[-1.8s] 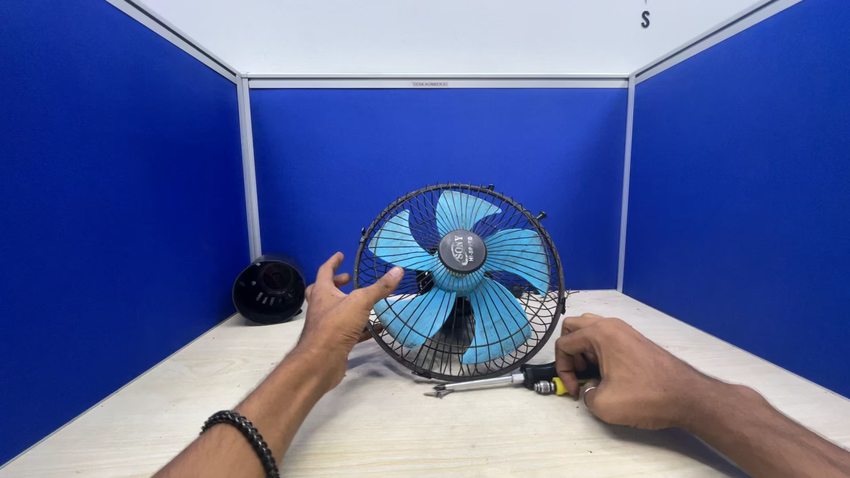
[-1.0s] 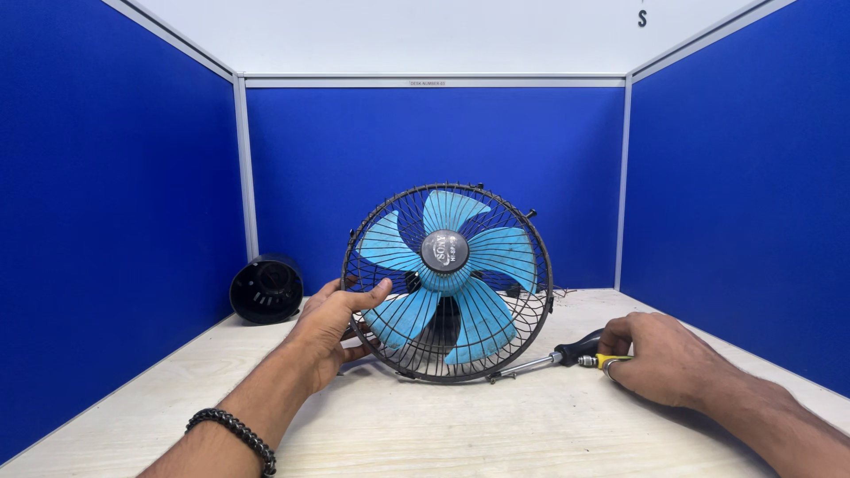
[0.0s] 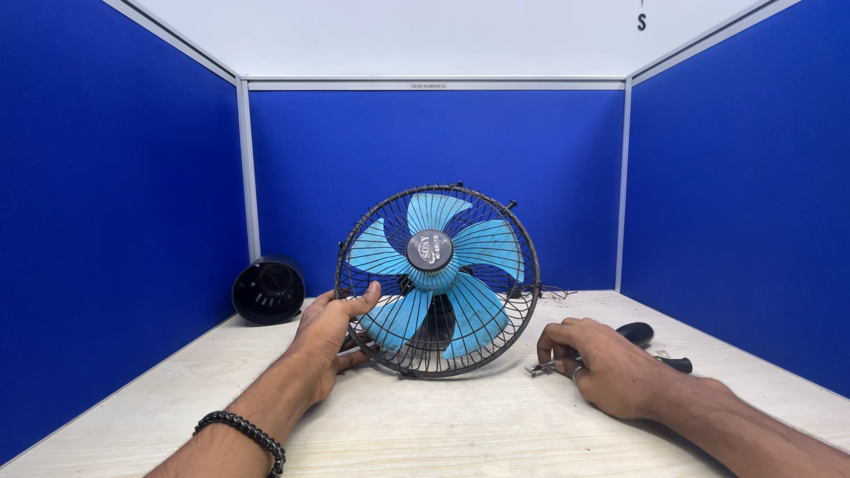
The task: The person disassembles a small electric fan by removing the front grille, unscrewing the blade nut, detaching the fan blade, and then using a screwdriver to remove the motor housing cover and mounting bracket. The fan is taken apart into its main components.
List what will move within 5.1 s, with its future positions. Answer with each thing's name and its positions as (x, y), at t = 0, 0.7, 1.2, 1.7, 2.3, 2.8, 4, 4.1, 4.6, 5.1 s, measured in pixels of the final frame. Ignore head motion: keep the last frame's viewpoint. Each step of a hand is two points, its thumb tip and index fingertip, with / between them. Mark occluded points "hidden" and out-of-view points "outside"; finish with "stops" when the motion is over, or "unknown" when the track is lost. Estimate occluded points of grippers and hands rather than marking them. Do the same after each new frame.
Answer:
small fan with blue blades: (437, 281) (439, 283) (442, 282) (451, 283) (448, 283) (452, 284) (451, 284) (455, 283) (436, 275) (434, 276)
black wire front grille: (434, 275) (438, 276) (440, 275) (453, 277) (448, 276) (452, 277) (453, 276) (456, 275) (436, 263) (435, 264)
small metal screws: (539, 369) hidden hidden (577, 359) stops
left hand: (379, 287)/(370, 297) (382, 287)/(368, 295) (387, 291)/(350, 287) (396, 294)/(357, 281) (413, 294)/(357, 288) (411, 300)/(369, 290) (417, 298)/(365, 285) (424, 299)/(373, 290) (426, 287)/(365, 307) (432, 288)/(364, 314)
right hand: (565, 370)/(556, 372) (568, 369)/(566, 376) (587, 351)/(574, 355) (586, 323)/(580, 314) (555, 296)/(549, 300) (553, 297)/(556, 315) (566, 294)/(565, 302) (567, 296)/(569, 292) (503, 350)/(492, 353) (472, 345)/(470, 359)

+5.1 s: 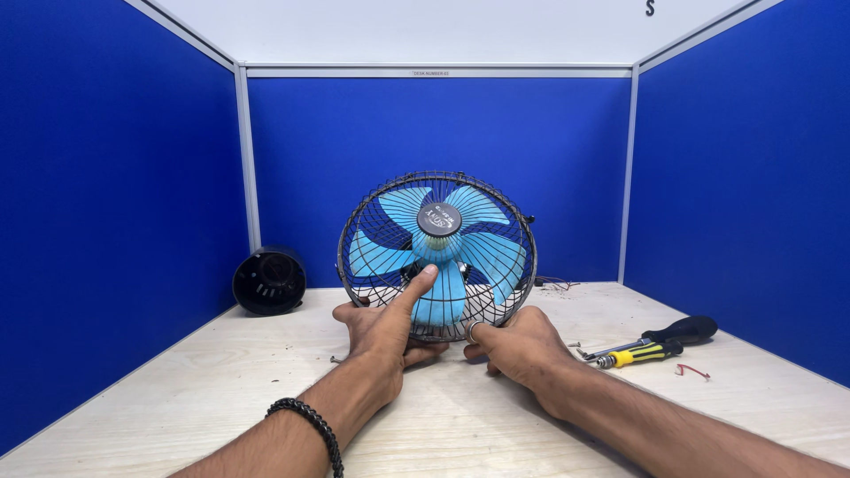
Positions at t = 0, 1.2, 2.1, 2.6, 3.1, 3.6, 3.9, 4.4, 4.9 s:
pale green blade nut: (437, 243) (448, 246) (454, 249) (449, 243) (439, 237) (435, 239) (435, 242) (442, 259) (442, 246)
left hand: (436, 275)/(366, 301) (372, 257)/(358, 284) (435, 279)/(421, 304) (435, 272)/(415, 305) (425, 266)/(420, 300) (437, 278)/(428, 307) (323, 238)/(347, 270) (347, 248)/(367, 269) (360, 255)/(380, 284)
right hand: (476, 333)/(473, 347) (525, 321)/(518, 312) (476, 332)/(489, 363) (471, 337)/(457, 348) (485, 338)/(464, 347) (505, 322)/(481, 331) (511, 322)/(494, 330) (542, 315)/(541, 296) (520, 316)/(535, 276)

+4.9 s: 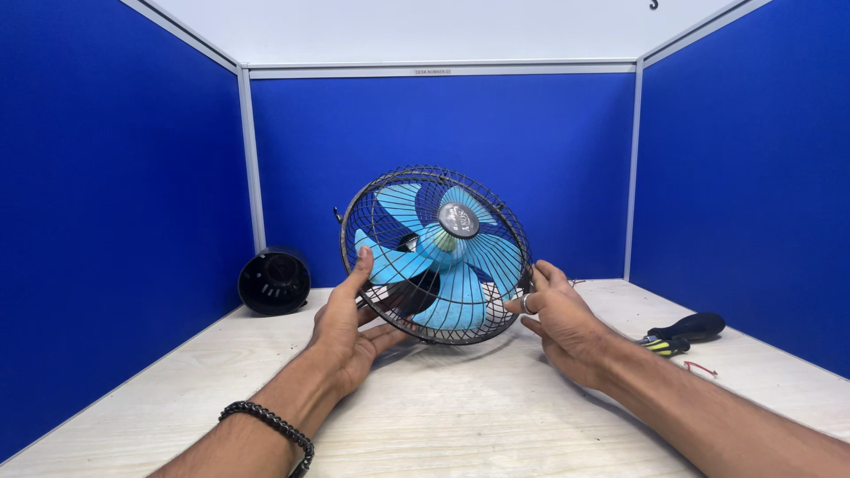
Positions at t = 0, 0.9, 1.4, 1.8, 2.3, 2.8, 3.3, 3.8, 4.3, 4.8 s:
small fan with blue blades: (436, 260) (423, 254) (430, 255) (433, 259) (429, 266) (425, 267) (416, 269) (417, 272) (428, 273) (436, 272)
black wire front grille: (442, 250) (427, 242) (434, 245) (439, 250) (439, 253) (450, 230) (576, 195) (619, 232) (609, 281) (612, 284)
pale green blade nut: (445, 242) (429, 232) (436, 234) (439, 239) (434, 243) (432, 247) (417, 249) (420, 253) (435, 254) (443, 253)
left hand: (364, 251)/(385, 280) (352, 285)/(386, 296) (361, 288)/(385, 299) (351, 283)/(387, 291) (339, 285)/(385, 292) (329, 289)/(367, 293) (315, 289)/(347, 294) (312, 283)/(345, 292) (327, 276)/(363, 292) (336, 268)/(372, 284)
right hand: (524, 311)/(540, 271) (441, 322)/(444, 348) (466, 332)/(455, 343) (491, 321)/(480, 331) (516, 306)/(505, 294) (510, 311)/(508, 291) (580, 287)/(589, 275) (619, 295)/(600, 274) (614, 305)/(604, 304) (601, 308)/(605, 313)

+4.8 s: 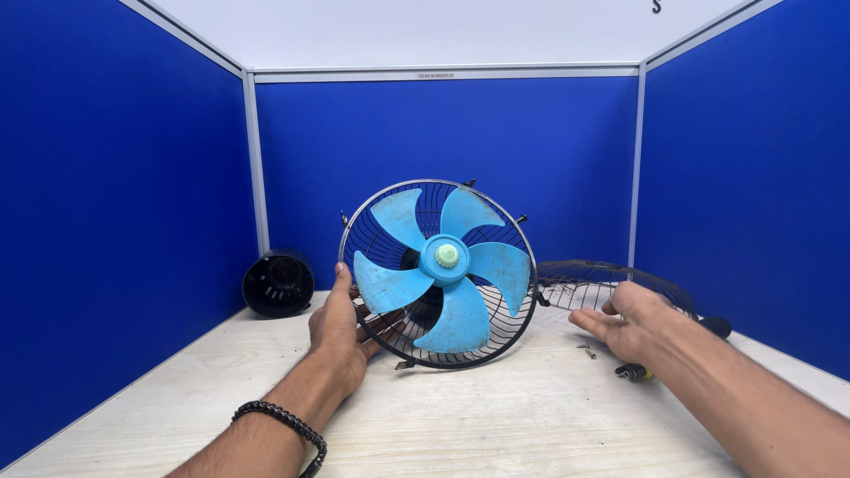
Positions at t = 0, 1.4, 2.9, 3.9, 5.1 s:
black wire front grille: (616, 285) (601, 305) stops
left hand: (340, 270)/(375, 286) (330, 274)/(373, 289) (376, 282)/(382, 288) (375, 287)/(382, 294) (388, 283)/(393, 292)
right hand: (605, 310)/(609, 315) (439, 273)/(456, 259) (454, 264)/(453, 246) (457, 270)/(442, 250) (453, 263)/(470, 259)

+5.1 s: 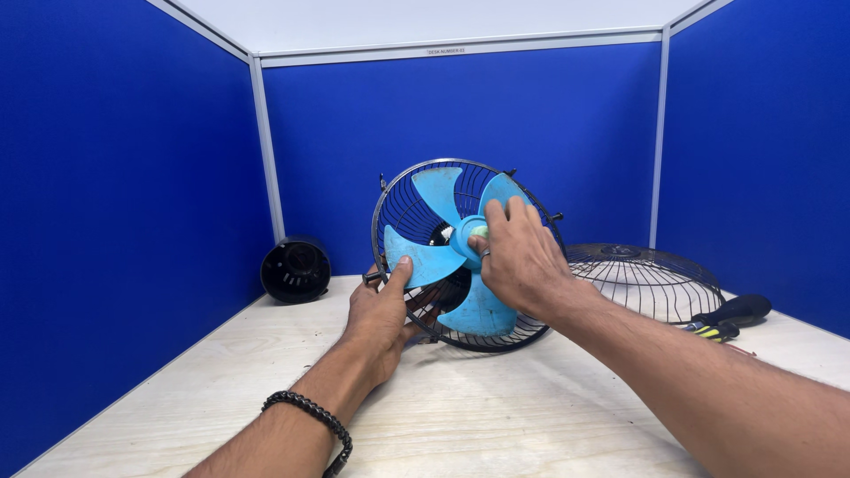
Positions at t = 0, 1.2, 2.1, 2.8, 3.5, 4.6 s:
left hand: (406, 261)/(411, 271) (397, 262)/(406, 272) (395, 265)/(403, 274) (391, 264)/(398, 280) (390, 265)/(400, 286) (391, 268)/(402, 288)
right hand: (472, 239)/(489, 234) (474, 245)/(478, 228) (474, 247)/(468, 225) (466, 246)/(480, 232) (461, 250)/(488, 240) (458, 250)/(475, 230)

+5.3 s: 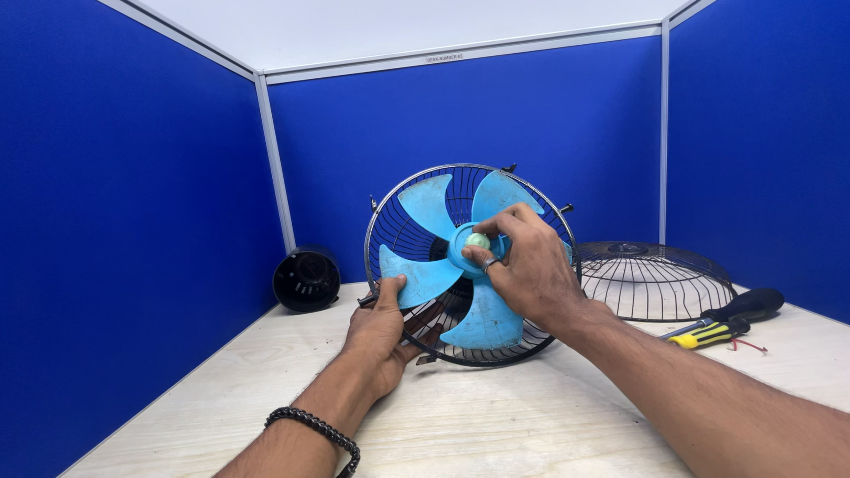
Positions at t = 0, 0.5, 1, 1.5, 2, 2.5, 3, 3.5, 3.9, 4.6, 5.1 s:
pale green blade nut: (477, 243) (479, 245) (479, 246) (479, 246) (480, 247) (481, 247) (481, 245) (462, 261) (414, 295) (356, 321) (314, 338)
left hand: (400, 279)/(415, 300) (401, 277)/(416, 299) (403, 280)/(416, 301) (401, 278)/(415, 300) (402, 278)/(414, 302) (403, 277)/(415, 301) (403, 277)/(415, 302) (398, 275)/(400, 304) (381, 272)/(348, 279) (348, 301)/(355, 318) (303, 332)/(307, 327)
right hand: (469, 256)/(480, 240) (463, 258)/(483, 240) (482, 267)/(479, 236) (481, 265)/(478, 236) (482, 266)/(484, 237) (467, 261)/(500, 248) (469, 262)/(498, 248) (455, 275)/(478, 256) (414, 318)/(426, 290) (353, 331)/(359, 315) (340, 357)/(338, 318)

